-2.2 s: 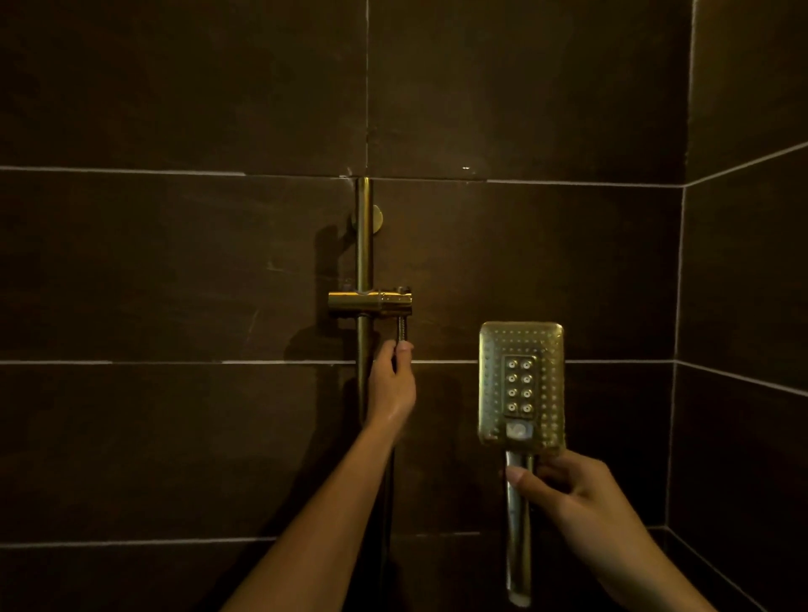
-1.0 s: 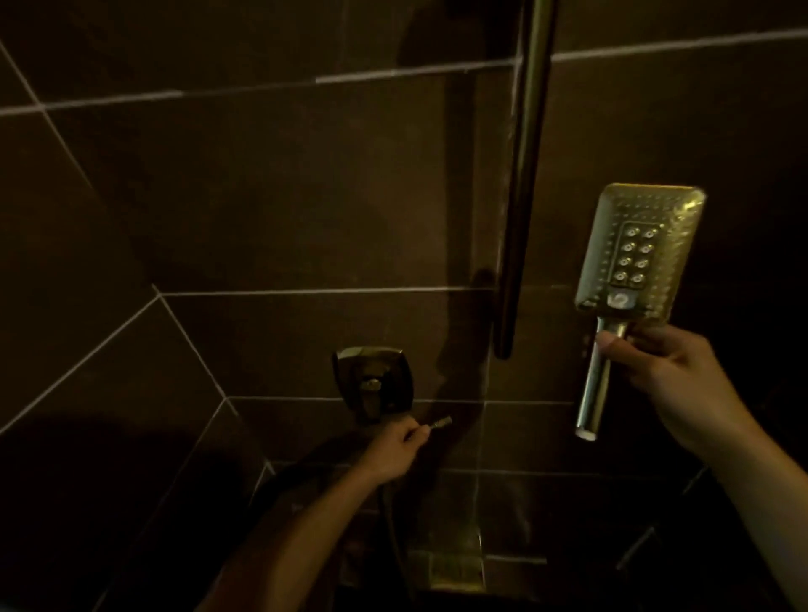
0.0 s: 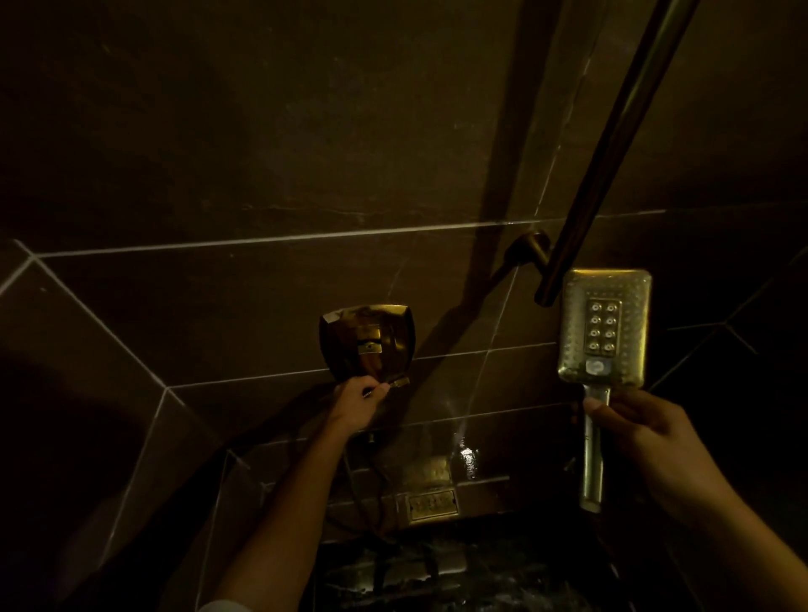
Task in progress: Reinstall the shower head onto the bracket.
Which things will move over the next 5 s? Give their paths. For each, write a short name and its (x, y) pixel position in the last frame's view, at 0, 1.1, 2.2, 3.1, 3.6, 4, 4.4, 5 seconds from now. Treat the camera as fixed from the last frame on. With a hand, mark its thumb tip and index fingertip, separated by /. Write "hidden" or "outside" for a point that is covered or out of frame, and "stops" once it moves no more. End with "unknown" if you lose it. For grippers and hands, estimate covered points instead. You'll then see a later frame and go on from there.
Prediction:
rectangular chrome shower head: (601, 351) (684, 462) (761, 489) (781, 490) (768, 483) (774, 482) (790, 480) (800, 464)
flexible metal shower hose: (353, 492) outside outside outside outside outside outside hidden
left hand: (384, 385)/(383, 398) (652, 492)/(635, 509) (767, 480)/(731, 482) (764, 475)/(750, 496) (759, 488)/(733, 502) (751, 494)/(736, 513) (781, 511)/(763, 526) outside
right hand: (590, 405)/(577, 395) (678, 495)/(660, 490) (752, 527)/(728, 514) (764, 528)/(745, 522) (759, 527)/(728, 516) (764, 524)/(734, 520) (778, 521)/(756, 510) (793, 507)/(761, 491)

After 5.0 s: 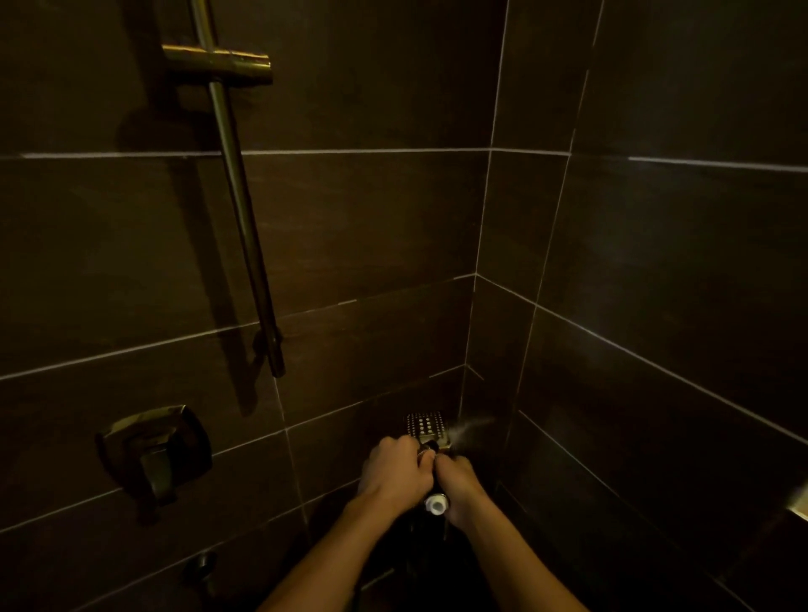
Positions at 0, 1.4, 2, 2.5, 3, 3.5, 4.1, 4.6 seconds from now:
rectangular chrome shower head: (428, 435) (415, 439) (382, 431) (369, 421) (363, 403) (357, 367) (354, 339) (378, 297)
flexible metal shower hose: hidden (331, 595) (293, 585) (277, 566) (179, 586) outside (160, 569) (243, 548)
left hand: (433, 451)/(428, 461) (390, 441)/(386, 456) (351, 445)/(344, 459) (315, 433)/(309, 447) (212, 472)/(205, 484) (189, 483)/(180, 501) (202, 479)/(203, 493) (275, 459)/(290, 468)
right hand: (426, 465)/(416, 462) (412, 470)/(400, 472) (381, 463)/(372, 460) (367, 449)/(356, 454) (359, 435)/(351, 431) (343, 404)/(350, 395) (345, 378)/(345, 362) (371, 337)/(371, 315)

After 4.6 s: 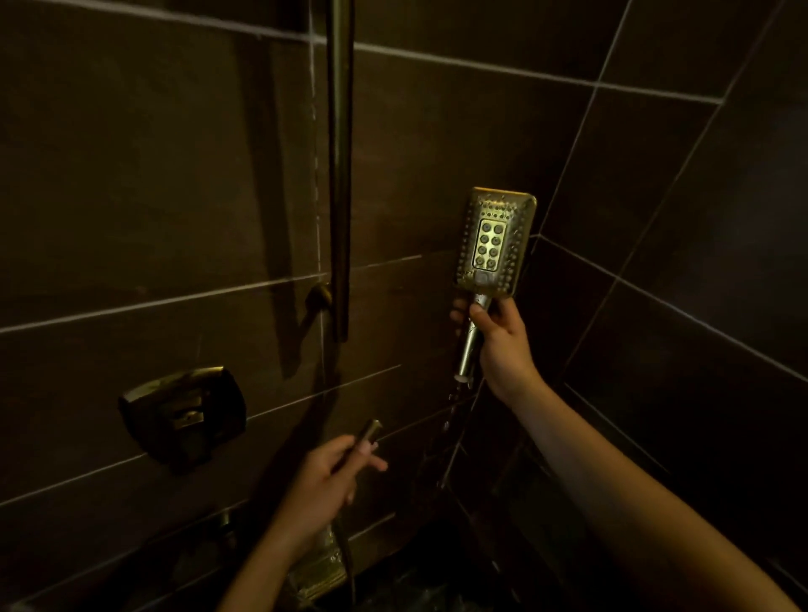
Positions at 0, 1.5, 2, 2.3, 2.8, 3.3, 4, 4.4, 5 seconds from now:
rectangular chrome shower head: (487, 260) (663, 207) (671, 200) (677, 209) (681, 208) (618, 233) (652, 299) (633, 298) (606, 313)
flexible metal shower hose: (345, 549) (560, 553) (585, 564) (588, 583) (582, 571) (560, 580) outside outside outside
left hand: (365, 444)/(384, 456) (603, 410)/(595, 391) (607, 433)/(607, 422) (617, 451)/(621, 446) (604, 445)/(601, 429) (588, 446)/(589, 431) (589, 505)/(585, 489) (589, 511)/(586, 500) (576, 519)/(571, 510)
right hand: (474, 308)/(474, 281) (631, 274)/(631, 240) (634, 280)/(608, 246) (634, 294)/(618, 269) (635, 292)/(616, 260) (612, 320)/(589, 286) (642, 402)/(591, 364) (639, 412)/(609, 383) (578, 434)/(573, 405)

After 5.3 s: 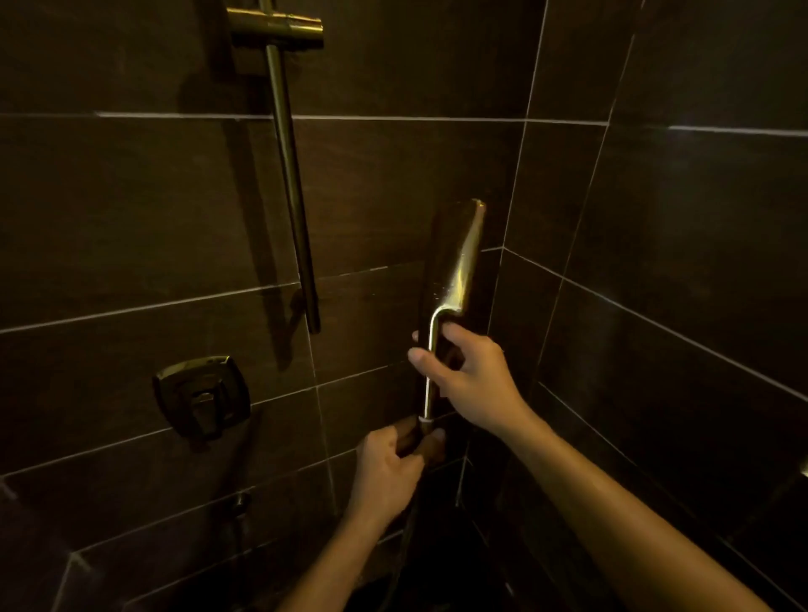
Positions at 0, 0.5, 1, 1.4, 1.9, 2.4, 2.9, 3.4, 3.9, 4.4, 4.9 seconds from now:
rectangular chrome shower head: (448, 280) (438, 294) (423, 291) (422, 278) (422, 274) (425, 293) (386, 306) (413, 292) (455, 289) (444, 283) (400, 285)
flexible metal shower hose: (407, 543) (393, 543) (416, 536) (410, 526) (410, 526) (391, 545) (417, 551) (407, 565) (398, 565) (370, 568) (417, 553)
left hand: (439, 436)/(441, 430) (436, 443)/(436, 433) (439, 450)/(443, 446) (445, 445)/(443, 445) (438, 440)/(428, 434) (431, 441)/(424, 434) (438, 472)/(444, 476) (436, 469)/(438, 468) (426, 461)/(425, 467) (417, 453)/(418, 450) (432, 462)/(439, 466)
right hand: (414, 349)/(417, 346) (419, 350)/(430, 335) (430, 363)/(419, 348) (415, 347)/(407, 344) (412, 342)/(391, 327) (405, 357)/(409, 339) (411, 378)/(382, 362) (403, 376)/(384, 355) (421, 379)/(397, 353) (400, 359)/(401, 342) (413, 377)/(388, 356)

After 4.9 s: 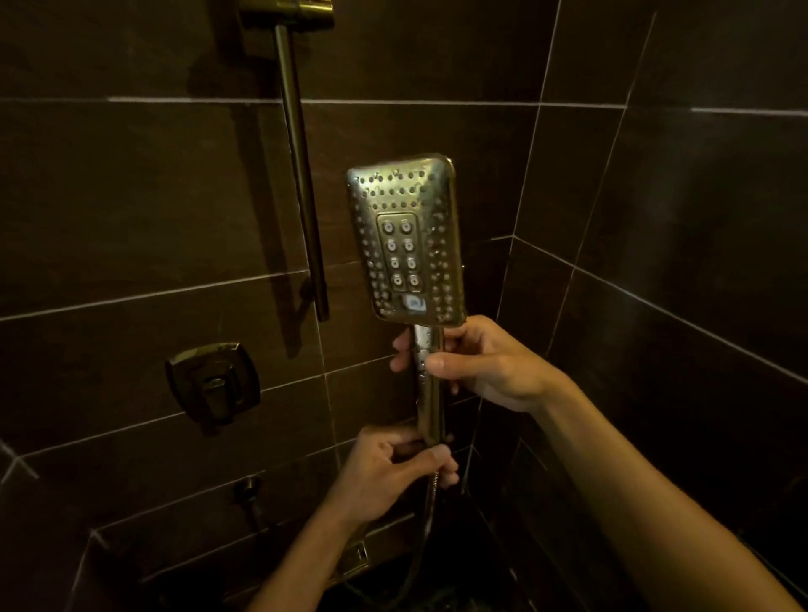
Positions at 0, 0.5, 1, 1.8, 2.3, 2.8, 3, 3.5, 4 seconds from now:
rectangular chrome shower head: (410, 271) (402, 265) (410, 253) (457, 262) (443, 283) (459, 301) (472, 306) (474, 286) (380, 308)
flexible metal shower hose: (425, 536) (418, 516) (421, 511) (419, 521) (449, 545) (457, 544) (476, 548) (464, 535) (374, 487)
left hand: (441, 448)/(448, 452) (438, 439)/(444, 443) (433, 430)/(440, 434) (445, 439)/(454, 455) (498, 456)/(458, 480) (464, 446)/(456, 434) (480, 448)/(476, 435) (500, 429)/(500, 429) (315, 398)/(314, 386)
right hand: (424, 363)/(398, 342) (419, 353)/(405, 348) (422, 329)/(394, 330) (425, 330)/(416, 342) (403, 342)/(437, 365) (432, 346)/(449, 367) (444, 354)/(459, 377) (475, 370)/(445, 352) (384, 354)/(385, 355)

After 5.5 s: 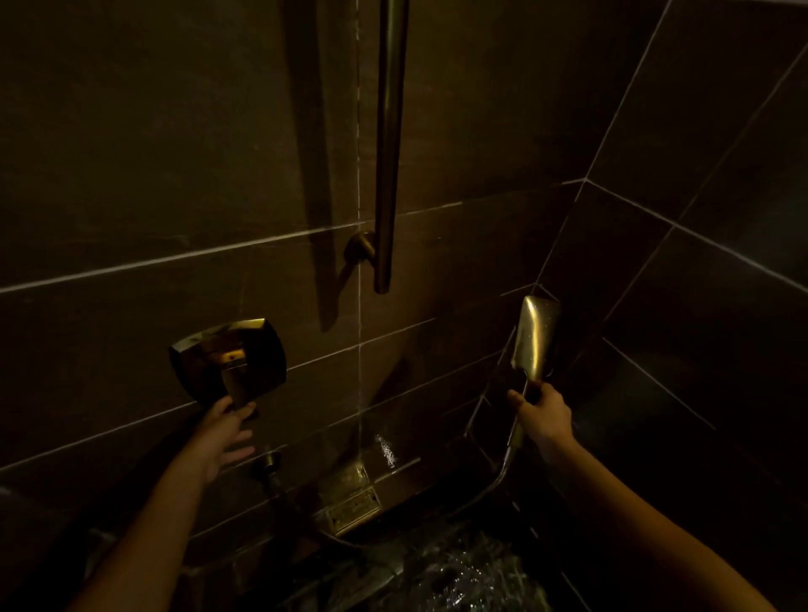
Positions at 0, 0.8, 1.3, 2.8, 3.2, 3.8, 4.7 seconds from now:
rectangular chrome shower head: (534, 351) (551, 363) (526, 391) (569, 367) (582, 364) (553, 333) (492, 233)
flexible metal shower hose: (436, 524) (438, 551) (451, 581) (466, 551) (468, 540) (457, 524) (440, 448)
left hand: (253, 407)/(234, 396) (262, 414)/(243, 404) (266, 416)/(245, 403) (211, 395)/(244, 411) (200, 396)/(242, 410) (302, 439)/(304, 437) (461, 341)/(470, 329)
right hand: (515, 394)/(527, 385) (529, 405)/(542, 402) (531, 436)/(535, 430) (552, 411)/(560, 396) (563, 407)/(579, 390) (539, 377)/(534, 357) (483, 280)/(469, 271)

